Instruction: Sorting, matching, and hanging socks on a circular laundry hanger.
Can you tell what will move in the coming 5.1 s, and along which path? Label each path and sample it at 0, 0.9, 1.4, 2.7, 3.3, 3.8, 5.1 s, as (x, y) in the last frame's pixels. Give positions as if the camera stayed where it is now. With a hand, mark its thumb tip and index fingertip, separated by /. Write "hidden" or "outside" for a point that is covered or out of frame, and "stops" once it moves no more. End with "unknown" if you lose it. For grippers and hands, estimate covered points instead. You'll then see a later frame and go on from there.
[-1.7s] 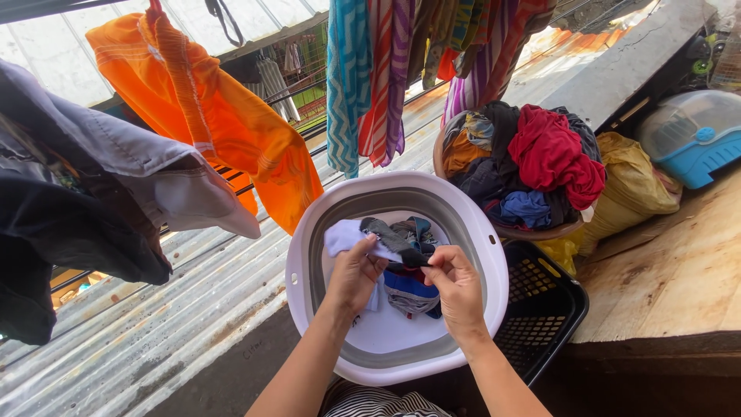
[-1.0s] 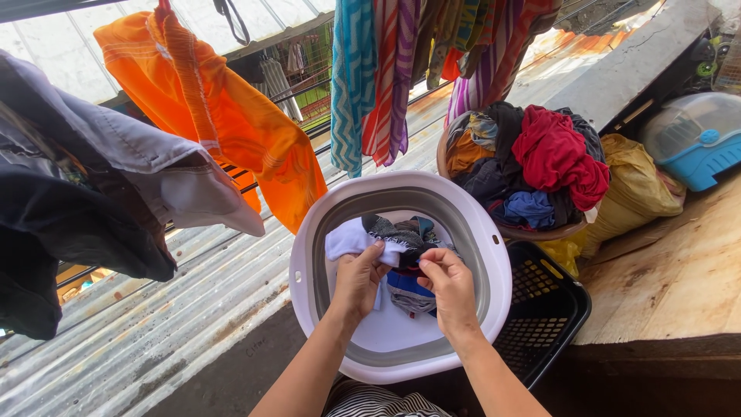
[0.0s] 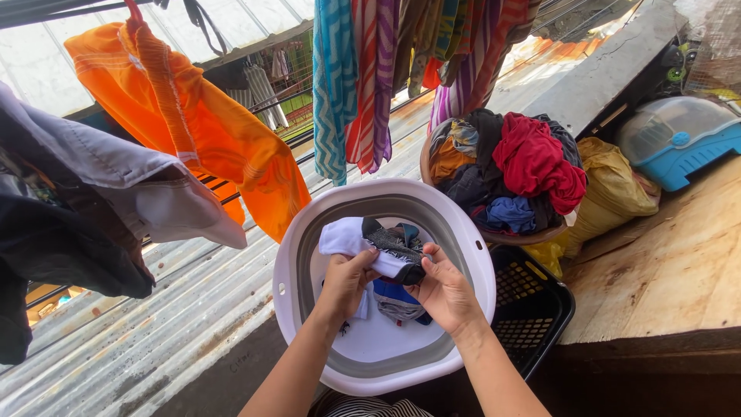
white ankle sock with gray and black sole: (370, 247) (401, 244) (554, 285) hidden hidden hidden hidden
left hand: (374, 248)/(380, 245) (363, 224)/(386, 210) (527, 255)/(538, 254) unknown
right hand: (426, 256)/(428, 251) (450, 262)/(440, 250) (600, 320)/(593, 306) unknown

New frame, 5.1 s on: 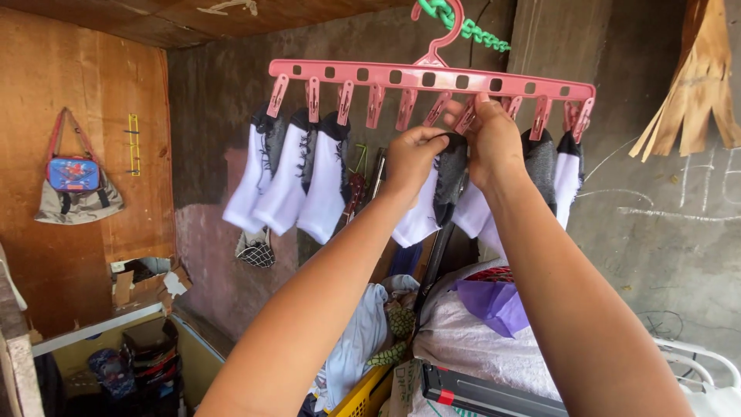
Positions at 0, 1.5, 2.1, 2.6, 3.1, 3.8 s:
left hand: (447, 139)/(449, 134) (92, 278)/(74, 239) unknown
right hand: (483, 94)/(467, 97) (191, 266)/(174, 236) unknown

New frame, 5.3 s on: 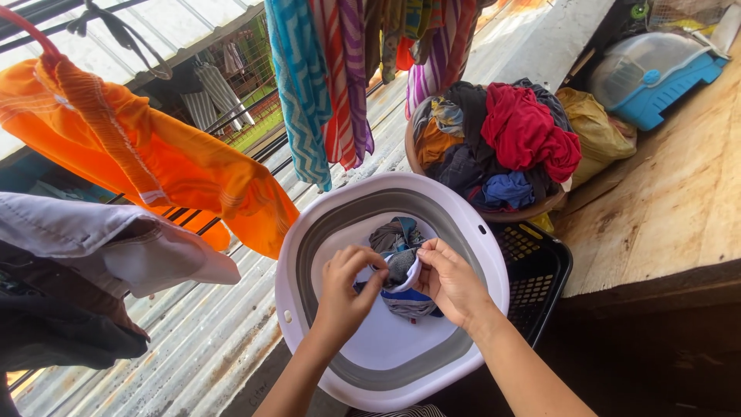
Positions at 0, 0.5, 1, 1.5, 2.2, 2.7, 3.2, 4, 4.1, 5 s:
white ankle sock with gray and black sole: (402, 270) (377, 276) (387, 274) (400, 267) (390, 266) (374, 274) (376, 250) (374, 259) (374, 259) (364, 256)
left hand: (387, 276)/(380, 268) (361, 251)/(375, 258) (370, 256)/(377, 259) (367, 265)/(358, 244) (387, 277)/(392, 285) (362, 251)/(370, 245) (343, 244)/(356, 242) (345, 243)/(362, 237) (344, 243)/(362, 238) (328, 235)/(339, 232)
right hand: (423, 249)/(423, 252) (389, 278)/(398, 282) (390, 300)/(388, 280) (419, 244)/(415, 241) (401, 256)/(403, 259) (392, 258)/(394, 255) (405, 247)/(400, 249) (403, 254)/(406, 249) (407, 250)/(409, 246) (394, 279)/(393, 276)

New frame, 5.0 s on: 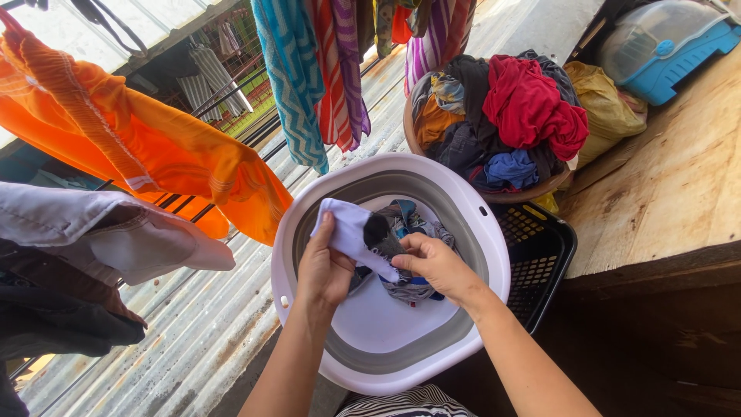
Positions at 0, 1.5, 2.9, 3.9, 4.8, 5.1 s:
white ankle sock with gray and black sole: (362, 237) (374, 223) outside hidden hidden hidden
left hand: (325, 217)/(337, 214) (377, 235)/(366, 207) outside unknown
right hand: (394, 261)/(393, 257) (423, 219)/(396, 222) outside unknown

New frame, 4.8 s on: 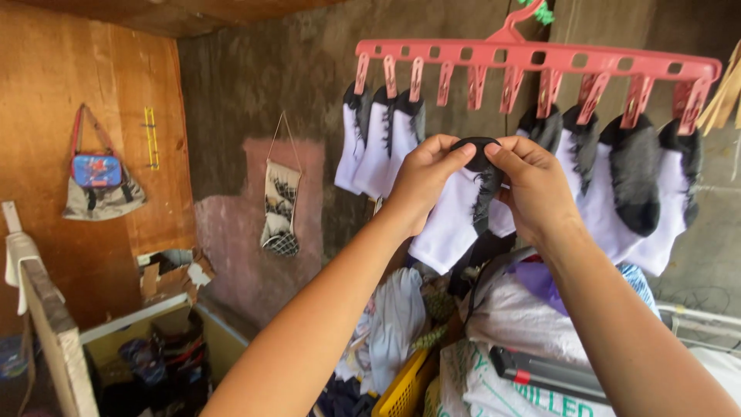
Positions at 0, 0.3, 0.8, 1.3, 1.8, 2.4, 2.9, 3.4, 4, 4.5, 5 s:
white ankle sock with gray and black sole: (460, 206) (471, 169) (440, 170) (402, 163) (414, 162) (418, 162) (421, 162) hidden hidden hidden hidden
left hand: (469, 149)/(470, 149) (474, 110)/(480, 105) (440, 115)/(444, 112) (409, 110)/(412, 106) (421, 110)/(423, 107) (426, 109)/(425, 105) (351, 218)/(342, 195) (159, 389)/(132, 338) unknown
right hand: (494, 148)/(490, 152) (517, 80)/(528, 79) (463, 88)/(463, 79) (431, 73)/(423, 71) (443, 84)/(435, 80) (433, 107)/(438, 95) (400, 215)/(401, 190) (202, 373)/(185, 336) unknown

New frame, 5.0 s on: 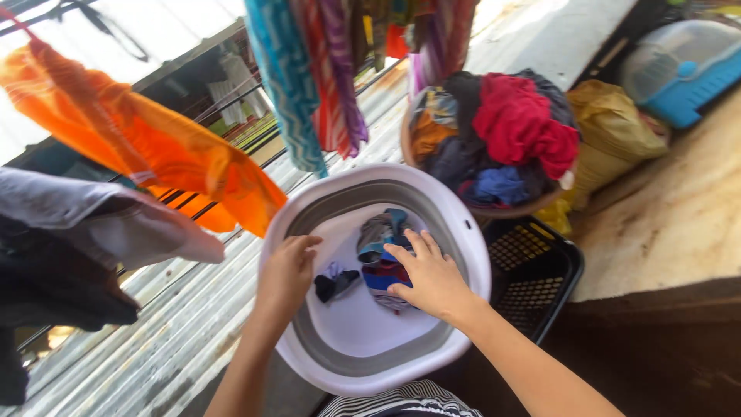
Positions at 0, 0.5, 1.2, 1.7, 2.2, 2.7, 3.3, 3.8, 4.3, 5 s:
white ankle sock with gray and black sole: (336, 283) (340, 284) (365, 249) (397, 243) (545, 280) outside outside outside outside outside
blue, red and gray underwear: (384, 281) (371, 306) (362, 321) (362, 321) (362, 321) hidden hidden hidden hidden hidden
left hand: (312, 253)/(319, 241) (323, 285)/(327, 266) (364, 245)/(371, 243) (382, 232)/(380, 217) (512, 250)/(506, 246) outside outside outside outside outside
right hand: (393, 293)/(388, 247) (354, 346)/(344, 327) (377, 255)/(370, 248) (426, 249)/(424, 240) (586, 294)/(574, 287) outside outside outside outside outside

